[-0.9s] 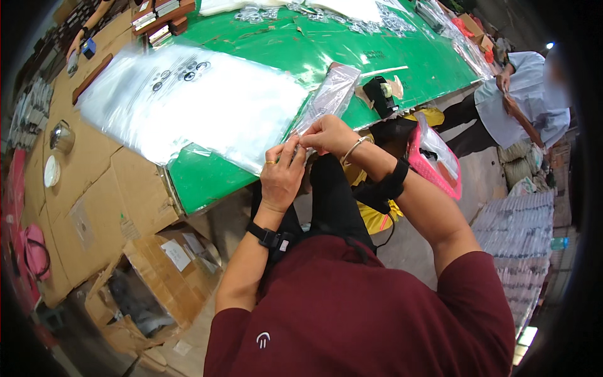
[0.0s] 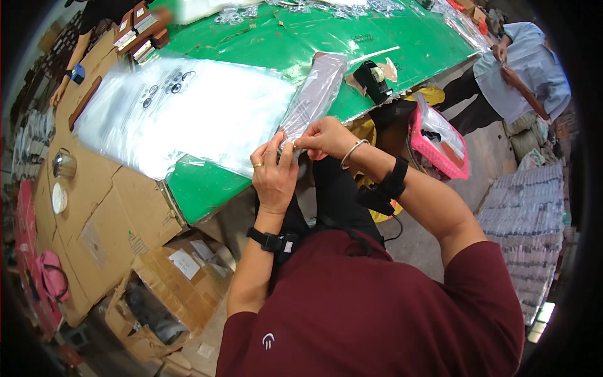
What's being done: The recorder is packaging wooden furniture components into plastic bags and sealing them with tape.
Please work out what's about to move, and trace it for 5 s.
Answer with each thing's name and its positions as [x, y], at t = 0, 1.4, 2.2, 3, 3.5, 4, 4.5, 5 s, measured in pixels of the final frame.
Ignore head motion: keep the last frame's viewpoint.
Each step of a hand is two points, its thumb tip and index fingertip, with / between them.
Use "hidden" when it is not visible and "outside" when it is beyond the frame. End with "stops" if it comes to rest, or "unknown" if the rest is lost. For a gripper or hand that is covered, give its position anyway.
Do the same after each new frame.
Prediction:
wooden component wrapped in clear plastic bag: [310, 102] [281, 92] [283, 84] [286, 84] [287, 85] [297, 86] [295, 94] [293, 88]
short strip of clear tape: hidden hidden hidden [383, 104] [374, 104] [338, 92] [294, 81] [301, 79]
left hand: [291, 160]/[291, 142] [269, 155]/[240, 125] [274, 90]/[266, 93] [274, 87]/[268, 88] [276, 87]/[270, 86] [292, 91]/[286, 82] [299, 91]/[292, 69] [292, 88]/[287, 78]
right hand: [295, 142]/[303, 147] [296, 137]/[294, 129] [368, 92]/[378, 84] [388, 109]/[384, 106] [375, 105]/[372, 107] [338, 88]/[337, 91] [294, 81]/[301, 84] [304, 79]/[305, 80]

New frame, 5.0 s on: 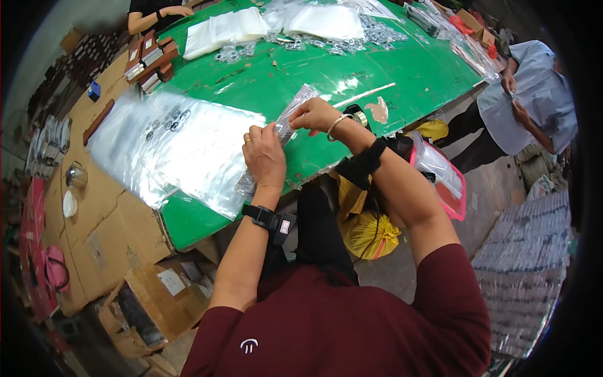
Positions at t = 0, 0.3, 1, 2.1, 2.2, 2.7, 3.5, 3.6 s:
left hand: [277, 135]/[274, 125] [278, 137]/[274, 127] [280, 137]/[276, 127] [270, 138]/[268, 129] [269, 138]/[267, 131] [261, 136]/[259, 134] [276, 142]/[264, 134] [284, 141]/[273, 135]
right hand: [290, 126]/[293, 125] [300, 129]/[310, 131] [285, 138]/[294, 134] [280, 137]/[288, 136] [279, 138]/[289, 137] [277, 136]/[285, 136] [311, 164]/[309, 159] [321, 166]/[318, 162]

